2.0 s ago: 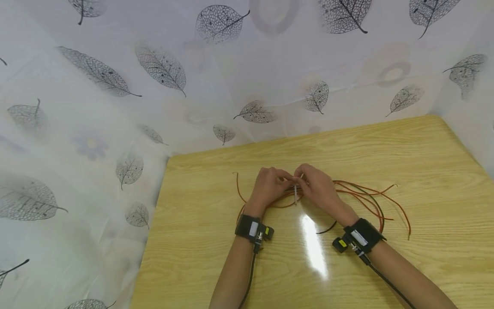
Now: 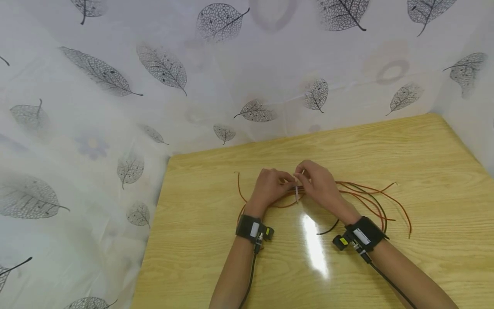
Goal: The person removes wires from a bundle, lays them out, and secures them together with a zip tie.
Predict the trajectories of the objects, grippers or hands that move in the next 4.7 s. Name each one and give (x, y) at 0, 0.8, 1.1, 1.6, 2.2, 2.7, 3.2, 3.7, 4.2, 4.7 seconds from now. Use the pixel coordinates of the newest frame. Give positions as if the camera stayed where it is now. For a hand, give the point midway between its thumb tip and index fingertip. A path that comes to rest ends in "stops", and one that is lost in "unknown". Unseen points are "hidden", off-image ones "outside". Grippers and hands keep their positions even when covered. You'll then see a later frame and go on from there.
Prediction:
white zip tie: (296, 189) (298, 184) (298, 184) (297, 185) (298, 183) (299, 181) stops
right hand: (296, 175) (297, 168) (297, 168) (296, 168) (298, 164) (299, 161) (300, 159) (300, 157) (300, 155) (301, 152)

